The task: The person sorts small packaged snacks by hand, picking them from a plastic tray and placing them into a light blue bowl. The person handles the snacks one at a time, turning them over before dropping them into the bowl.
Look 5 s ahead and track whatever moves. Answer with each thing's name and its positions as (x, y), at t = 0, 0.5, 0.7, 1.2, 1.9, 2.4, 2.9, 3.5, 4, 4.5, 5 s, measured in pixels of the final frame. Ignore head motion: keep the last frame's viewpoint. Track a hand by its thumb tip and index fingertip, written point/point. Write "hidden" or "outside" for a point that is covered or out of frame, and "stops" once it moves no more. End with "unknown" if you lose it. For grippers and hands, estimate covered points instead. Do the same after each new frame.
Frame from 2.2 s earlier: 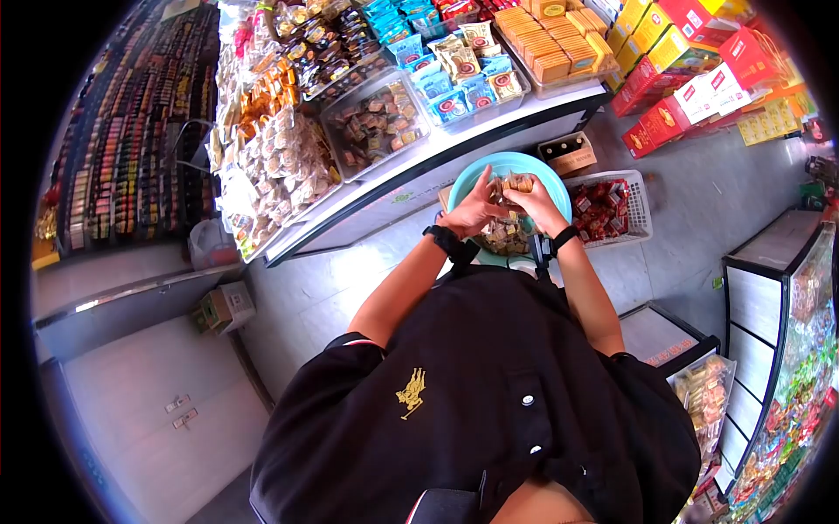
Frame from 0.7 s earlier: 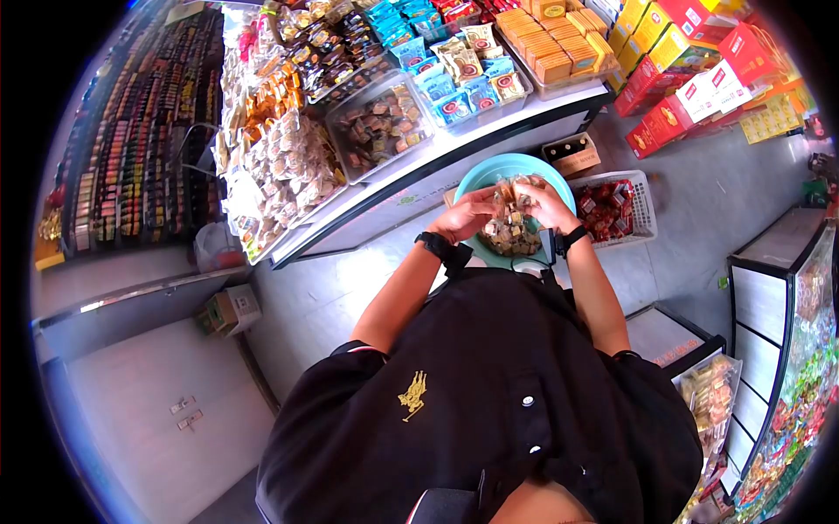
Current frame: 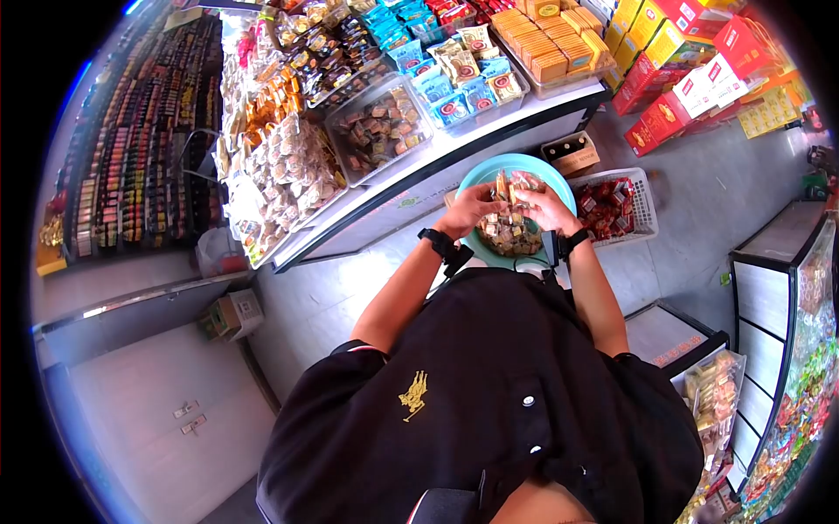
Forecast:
bunch of small wrapped snacks: (513, 191) (517, 200) (519, 204) (520, 204) (517, 196) (515, 190) (521, 187) (528, 180) (525, 185) (518, 190) (518, 190)
left hand: (507, 206)/(511, 187) (509, 215)/(513, 191) (507, 215)/(516, 190) (503, 207)/(507, 193) (507, 204)/(510, 186) (501, 201)/(502, 190) (508, 193)/(515, 202) (506, 187)/(514, 183) (512, 190)/(516, 182) (515, 195)/(517, 182) (524, 203)/(512, 188)
right hand: (521, 191)/(513, 177) (522, 202)/(514, 184) (523, 206)/(516, 188) (530, 210)/(522, 189) (521, 201)/(518, 187) (511, 200)/(514, 182) (517, 192)/(517, 178) (543, 176)/(538, 175) (535, 184)/(531, 179) (555, 178)/(539, 182) (532, 192)/(530, 178)

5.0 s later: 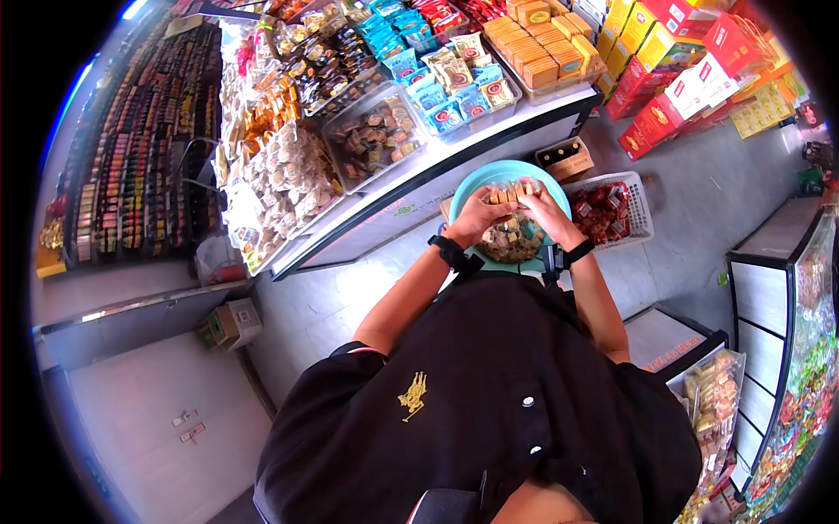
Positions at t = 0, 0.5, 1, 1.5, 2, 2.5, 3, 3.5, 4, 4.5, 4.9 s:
bunch of small wrapped snacks: (510, 193) (492, 185) (485, 184) (475, 183) (449, 171) (457, 172) (476, 175) (462, 174) (464, 173) (462, 165) (420, 157)
left hand: (516, 205)/(504, 191) (491, 186)/(485, 175) (486, 187)/(490, 177) (462, 192)/(472, 168) (436, 177)/(443, 162) (452, 178)/(454, 160) (462, 169)/(470, 160) (439, 171)/(455, 164) (440, 169)/(459, 174) (446, 163)/(462, 171) (410, 150)/(427, 155)
right hand: (524, 194)/(522, 181) (502, 198)/(497, 172) (497, 185)/(495, 169) (494, 171)/(488, 170) (460, 169)/(459, 161) (473, 172)/(468, 162) (490, 174)/(483, 167) (476, 172)/(468, 169) (473, 172)/(469, 174) (455, 170)/(470, 156) (424, 159)/(435, 147)

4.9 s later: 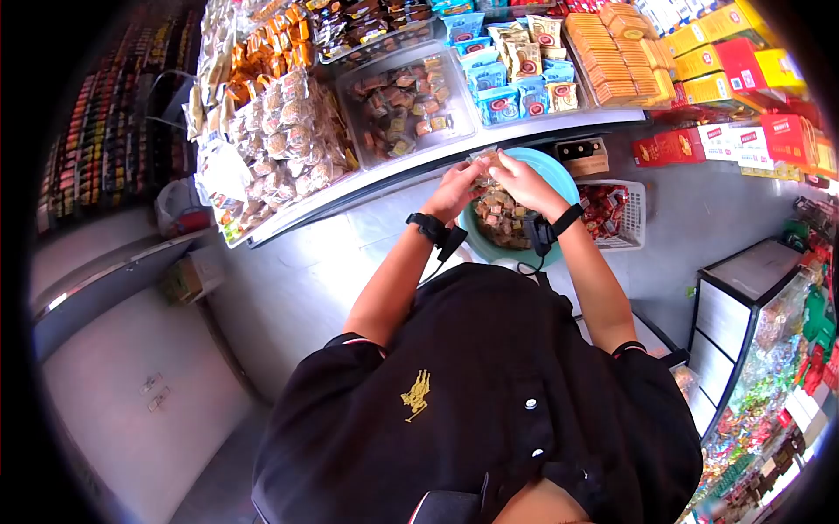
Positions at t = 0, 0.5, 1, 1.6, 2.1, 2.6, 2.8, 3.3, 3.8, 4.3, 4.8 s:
bunch of small wrapped snacks: (485, 165) (487, 160) (532, 215) (527, 225) hidden hidden hidden hidden hidden hidden hidden
handful of small wrapped snacks: hidden hidden hidden hidden hidden (417, 125) (411, 124) (408, 131) (409, 104) (473, 141) (535, 196)
left hand: (483, 161)/(492, 163) (481, 151)/(494, 155) (532, 205)/(540, 207) (521, 236)/(528, 216) (451, 162)/(459, 162) (408, 132)/(401, 134) (404, 123)/(399, 123) (403, 122)/(409, 127) (409, 102)/(407, 99) (466, 134)/(471, 135) (531, 180)/(534, 182)
right hand: (492, 171)/(499, 152) (498, 159)/(490, 152) (533, 215)/(525, 208) (535, 224)/(533, 224) (479, 168)/(470, 164) (426, 112)/(441, 112) (419, 113)/(424, 116) (401, 114)/(405, 125) (415, 95)/(410, 99) (487, 131)/(479, 134) (555, 189)/(542, 188)

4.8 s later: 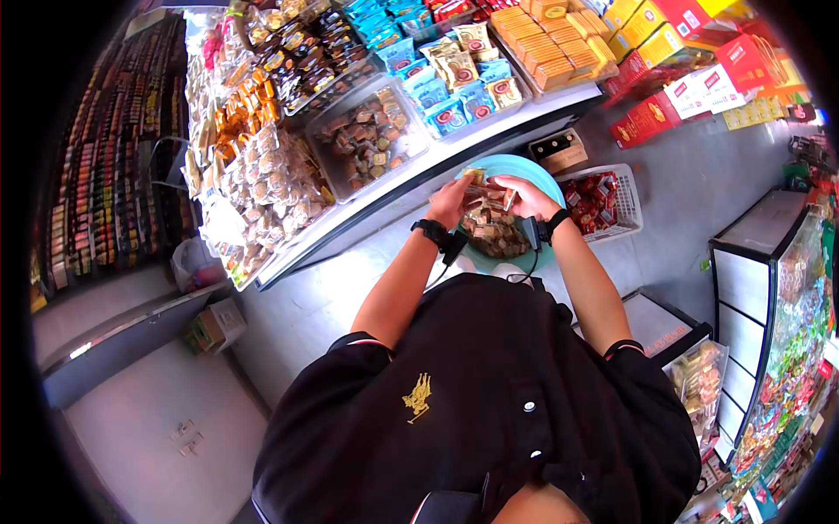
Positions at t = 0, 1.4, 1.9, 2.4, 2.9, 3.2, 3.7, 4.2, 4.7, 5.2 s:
handful of small wrapped snacks: (486, 191) (524, 215) (531, 214) (521, 208) (526, 215) (527, 223) (514, 217) hidden hidden hidden
left hand: (475, 176)/(482, 178) (515, 204)/(500, 193) (522, 214)/(516, 209) (515, 220)/(502, 210) (524, 225)/(529, 222) (528, 209)/(541, 214) (514, 209)/(520, 214) (488, 207)/(492, 208) (361, 162)/(356, 158) (358, 158)/(355, 157)
right hand: (501, 178)/(491, 182) (544, 204)/(528, 209) (570, 190)/(545, 208) (559, 189)/(545, 195) (543, 208)/(536, 208) (536, 215)/(528, 214) (527, 206)/(524, 203) (509, 211)/(507, 214) (392, 139)/(393, 145) (370, 151)/(379, 143)

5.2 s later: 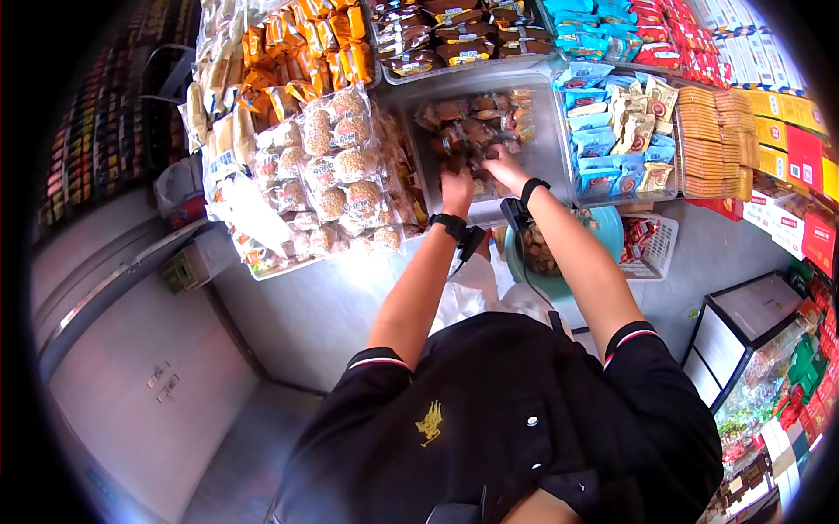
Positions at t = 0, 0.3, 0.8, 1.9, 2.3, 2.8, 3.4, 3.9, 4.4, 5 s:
handful of small wrapped snacks: (475, 164) (470, 168) (485, 182) (524, 191) (526, 199) (565, 247) (611, 305) (628, 323) (624, 319) (598, 294)
left hand: (465, 167)/(457, 161) (473, 169)/(471, 168) (496, 187)/(481, 175) (539, 223)/(520, 186) (534, 232)/(526, 201) (556, 256)/(545, 238) (602, 302)/(601, 302) (619, 320)/(622, 308) (618, 331)/(622, 315) (588, 297)/(584, 279)
right hand: (480, 161)/(488, 149) (472, 161)/(470, 158) (494, 180)/(493, 173) (527, 203)/(529, 177) (532, 204)/(533, 186) (588, 249)/(580, 236) (615, 309)/(616, 294) (645, 324)/(638, 317) (630, 328)/(630, 311) (613, 308)/(614, 289)

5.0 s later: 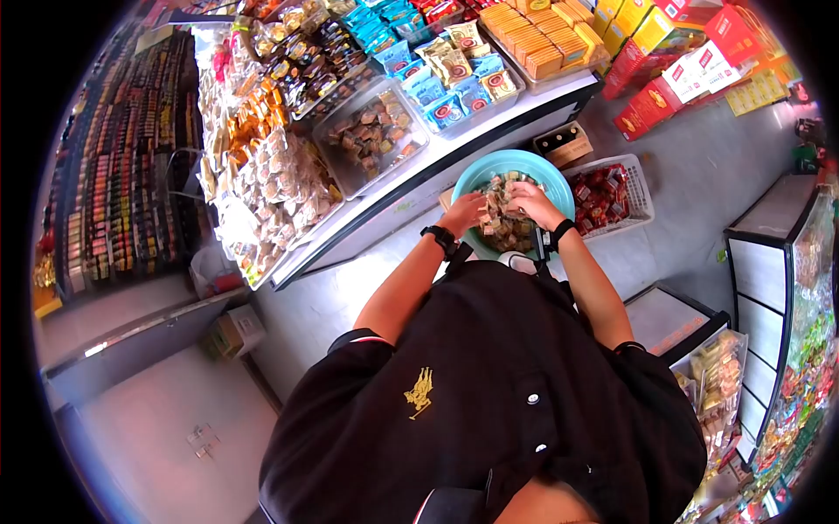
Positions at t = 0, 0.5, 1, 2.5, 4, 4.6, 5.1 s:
handful of small wrapped snacks: (499, 200) (494, 195) (499, 191) (468, 188) hidden hidden hidden
left hand: (487, 205)/(486, 197) (486, 195)/(487, 193) (492, 193)/(492, 195) (466, 193)/(471, 194) (427, 193)/(426, 190) (368, 163)/(370, 161) (396, 175)/(397, 172)
right hand: (512, 200)/(510, 187) (511, 207)/(492, 185) (513, 187)/(506, 189) (477, 191)/(476, 192) (484, 186)/(480, 184) (399, 138)/(403, 140) (383, 147)/(393, 155)

